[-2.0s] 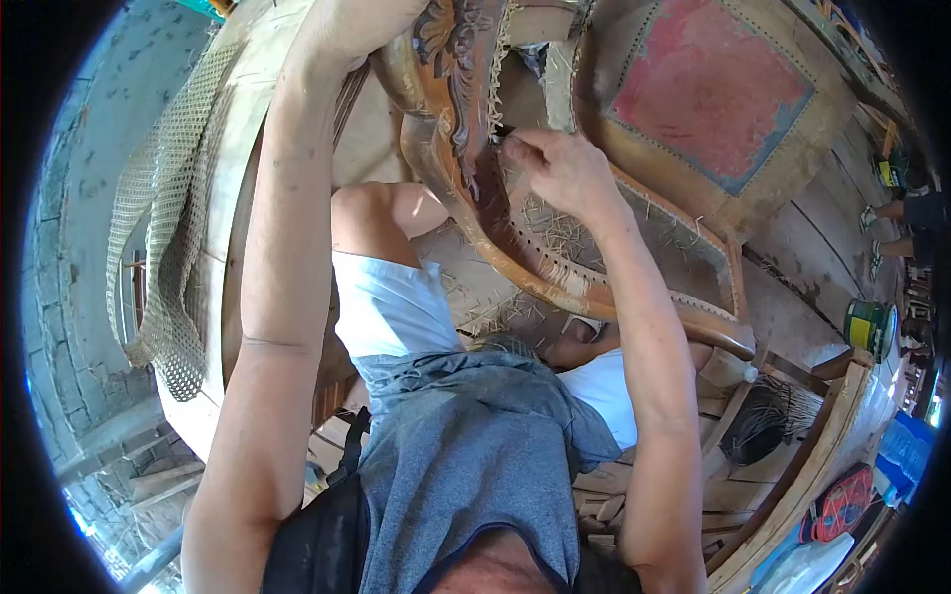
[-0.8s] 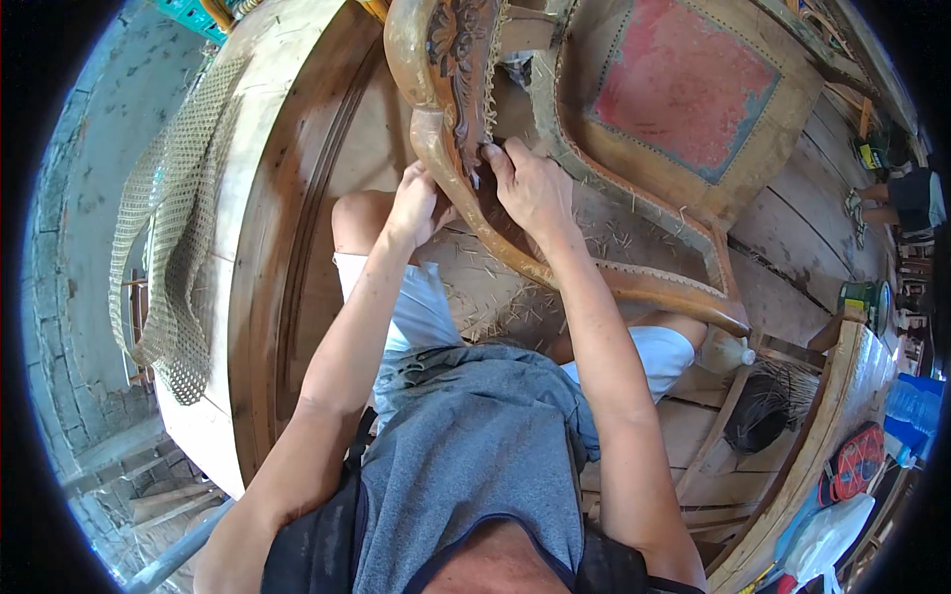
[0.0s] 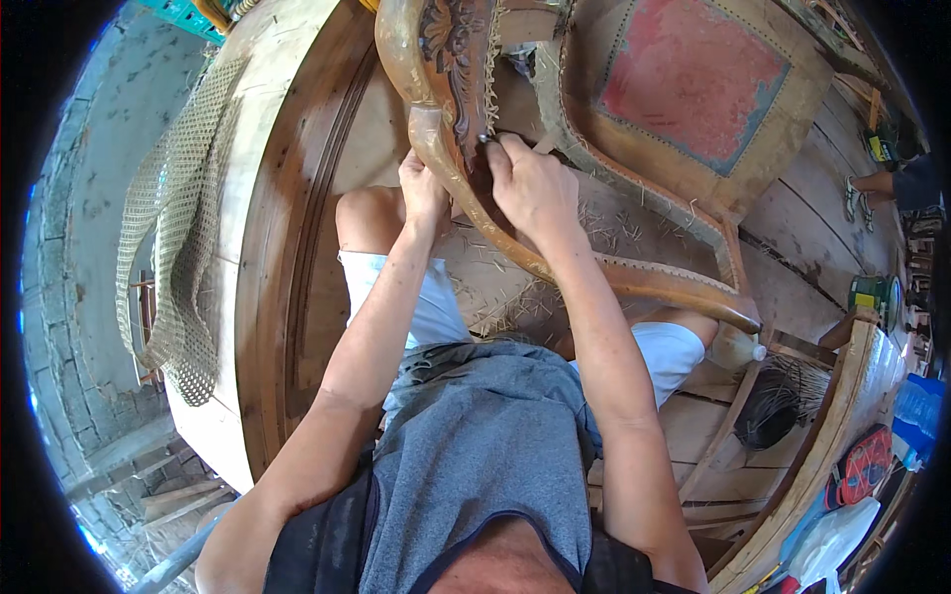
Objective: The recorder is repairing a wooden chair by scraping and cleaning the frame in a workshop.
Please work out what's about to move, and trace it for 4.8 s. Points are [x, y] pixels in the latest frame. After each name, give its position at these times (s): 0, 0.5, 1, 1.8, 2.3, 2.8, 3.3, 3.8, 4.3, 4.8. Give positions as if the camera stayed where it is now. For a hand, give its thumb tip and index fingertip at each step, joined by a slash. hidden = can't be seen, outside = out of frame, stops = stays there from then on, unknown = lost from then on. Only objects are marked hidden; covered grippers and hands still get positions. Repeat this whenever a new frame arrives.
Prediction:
carved wooden armchair with red seat: [594, 126] [599, 123] [596, 125] [651, 69] [618, 104] [591, 117] [645, 71] [632, 74] [594, 121] [592, 117]
small knife with wrapped handle: [486, 140] [534, 151] [498, 135] hidden hidden [521, 132] [505, 134] hidden hidden hidden
left hand: [444, 140]/[448, 142] [439, 134]/[463, 127] [437, 127]/[443, 133] [435, 170]/[437, 162] [453, 130]/[457, 126] [435, 132]/[448, 125] [428, 150]/[433, 146] [409, 134]/[412, 119] [434, 117]/[443, 110] [442, 125]/[448, 124]
right hand: [495, 148]/[501, 154] [523, 160]/[530, 162] [509, 125]/[514, 138] [493, 134]/[504, 161] [557, 133]/[570, 153] [494, 140]/[502, 139] [493, 140]/[508, 147] [519, 159]/[525, 172] [506, 124]/[517, 141] [498, 124]/[512, 132]

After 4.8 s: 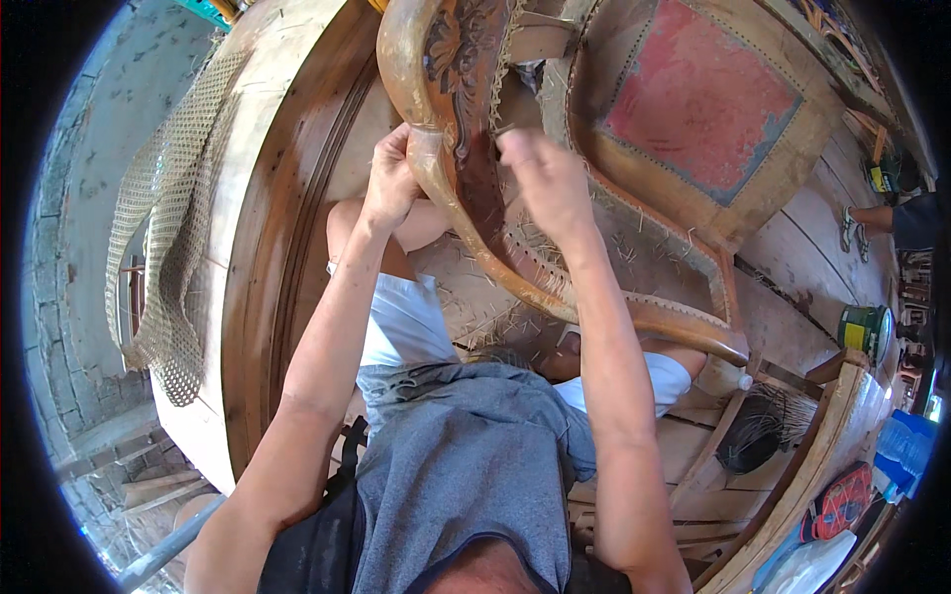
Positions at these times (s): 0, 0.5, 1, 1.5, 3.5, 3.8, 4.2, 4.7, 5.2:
carved wooden armchair with red seat: [594, 141] [594, 139] [598, 126] [662, 80] [753, 85] [749, 69] [739, 57] [740, 105] [762, 112]
small knife with wrapped handle: hidden [503, 132] hidden hidden [653, 291] [615, 268] [633, 198] stops
left hand: [437, 140]/[444, 139] [446, 140]/[447, 141] [379, 66]/[389, 63] outside [733, 31]/outside unknown
right hand: [496, 143]/[510, 151] [516, 132]/[514, 132] [508, 125]/[517, 131] [485, 148]/[502, 159] [635, 288]/[634, 289] [593, 271]/[595, 271] [648, 157]/[646, 146] [621, 159]/[623, 160] [647, 160]/[649, 163]

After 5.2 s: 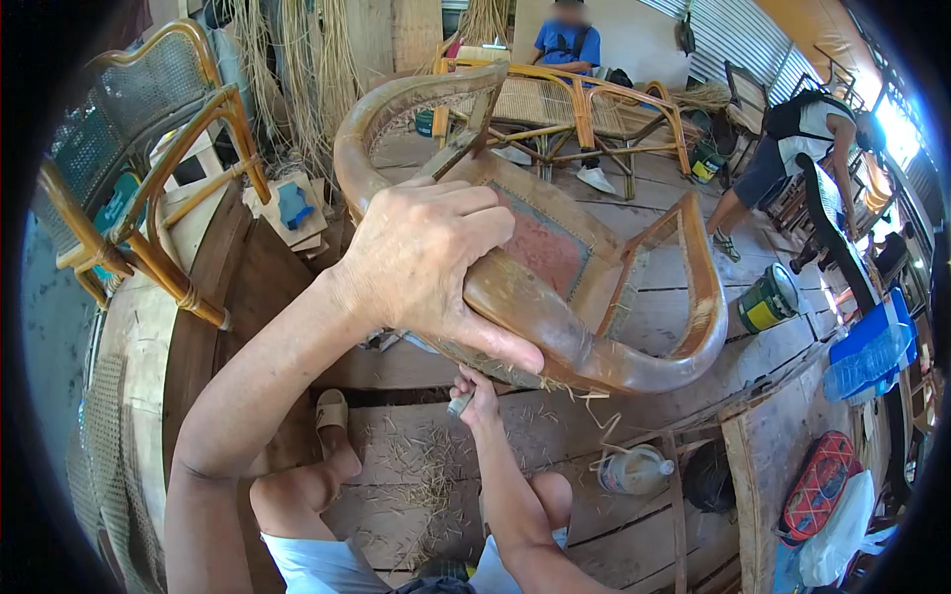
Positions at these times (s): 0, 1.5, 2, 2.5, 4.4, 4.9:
carved wooden armchair with red seat: [542, 252] [490, 265] [521, 297] [499, 285] hidden hidden
small knife with wrapped handle: [461, 401] [456, 365] [475, 369] [454, 355] [469, 421] hidden
crumpled pale gray cloth: [389, 339] [389, 339] [389, 339] [389, 339] [389, 339] [451, 456]
right hand: [462, 366]/[466, 367] [466, 342]/[465, 326] [488, 354]/[495, 337] [462, 339]/[479, 312] [447, 455]/[476, 411] [506, 441]/[508, 435]

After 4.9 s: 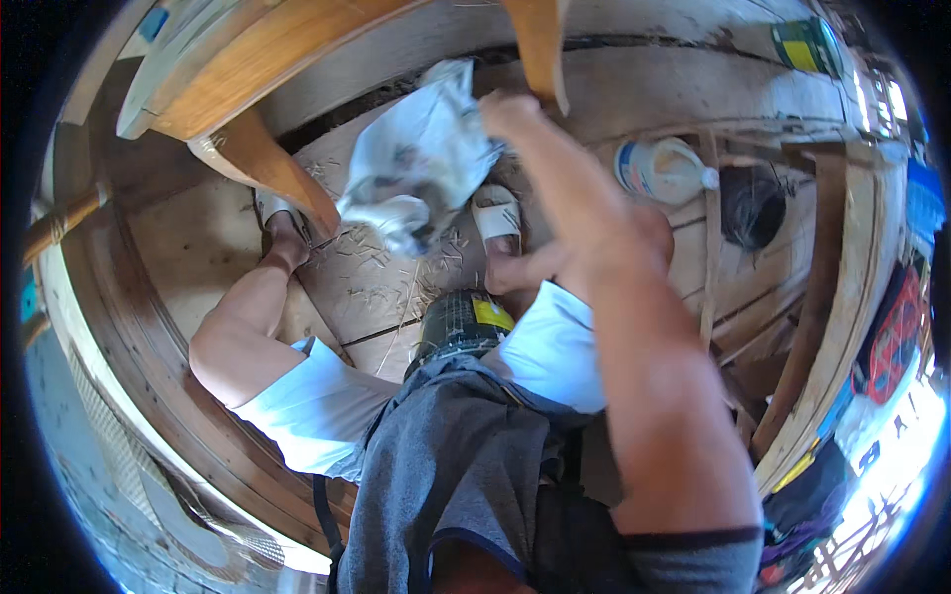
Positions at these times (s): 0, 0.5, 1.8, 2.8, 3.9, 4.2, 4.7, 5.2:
carved wooden armchair with red seat: hidden outside outside outside [120, 69] [189, 24] hidden hidden
crumpled pale gray cloth: [419, 160] [619, 312] [600, 511] stops
long kinked rattan strand: [693, 48] [693, 48] [693, 48] outside hidden [721, 117] hidden outside
right hand: [494, 124]/[496, 117] [649, 337]/[654, 337] unknown

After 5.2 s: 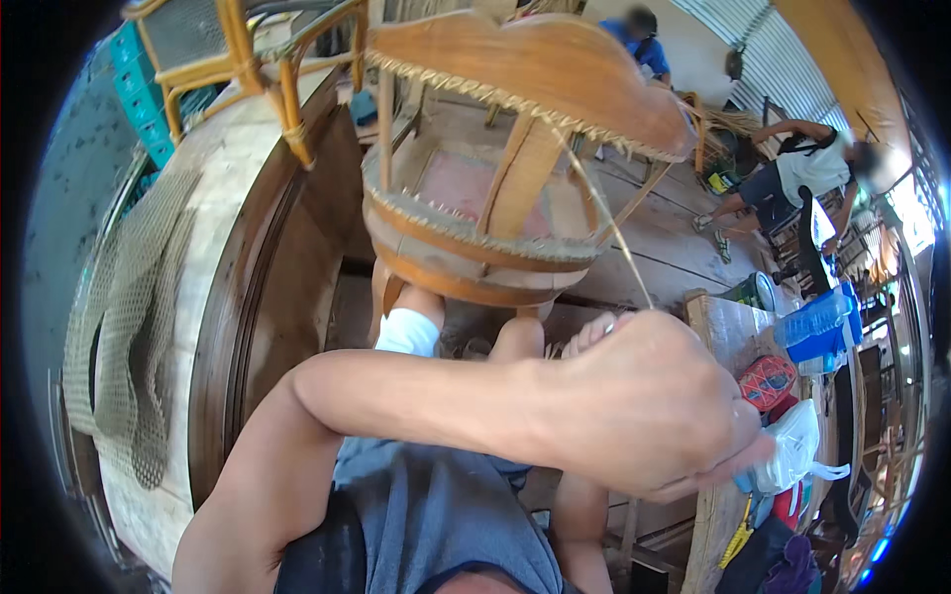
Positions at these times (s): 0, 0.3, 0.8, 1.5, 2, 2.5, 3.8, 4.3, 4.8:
small knife with wrapped handle: [619, 317] [534, 261] [468, 257] [402, 418] [452, 187] [409, 256] [457, 207] [327, 224] [447, 226]
long kinked rattan strand: [624, 252] [501, 275] [417, 303] [402, 446] [400, 276] [356, 332] [358, 330] [314, 363] [365, 332]
left hand: [725, 387]/[661, 371] [549, 408]/[519, 420] [322, 267]/[339, 315] [362, 270]/[375, 288] [365, 326]/[386, 327] [314, 404]/[338, 403] [333, 274]/[354, 284] [293, 383]/[318, 389] [368, 179]/[386, 188]
right hand: [653, 317]/[624, 353] [543, 203]/[509, 206] [448, 220]/[439, 215] [368, 403]/[357, 395] [477, 117]/[459, 115] [423, 179]/[405, 188] [444, 157]/[421, 147] [324, 145]/[315, 148] [340, 273]/[336, 271]

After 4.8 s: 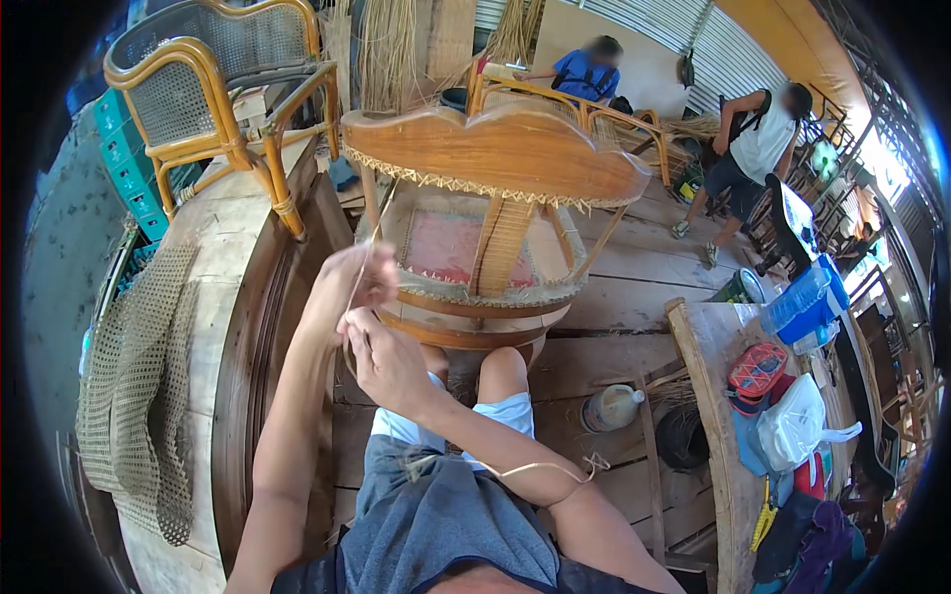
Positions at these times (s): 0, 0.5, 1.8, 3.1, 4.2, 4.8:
small knife with wrapped handle: [442, 279] [544, 275] [591, 81] [592, 79] [539, 44] [548, 50]
long kinked rattan strand: [379, 379] [522, 418] [581, 289] [574, 293] [537, 237] [548, 254]
left hand: [366, 241]/[384, 248] [364, 175]/[366, 164] outside outside outside outside
right hand: [351, 328]/[347, 326] [524, 243]/[511, 230] [573, 34]/[567, 38] [574, 36]/[567, 36] outside outside/[551, 0]

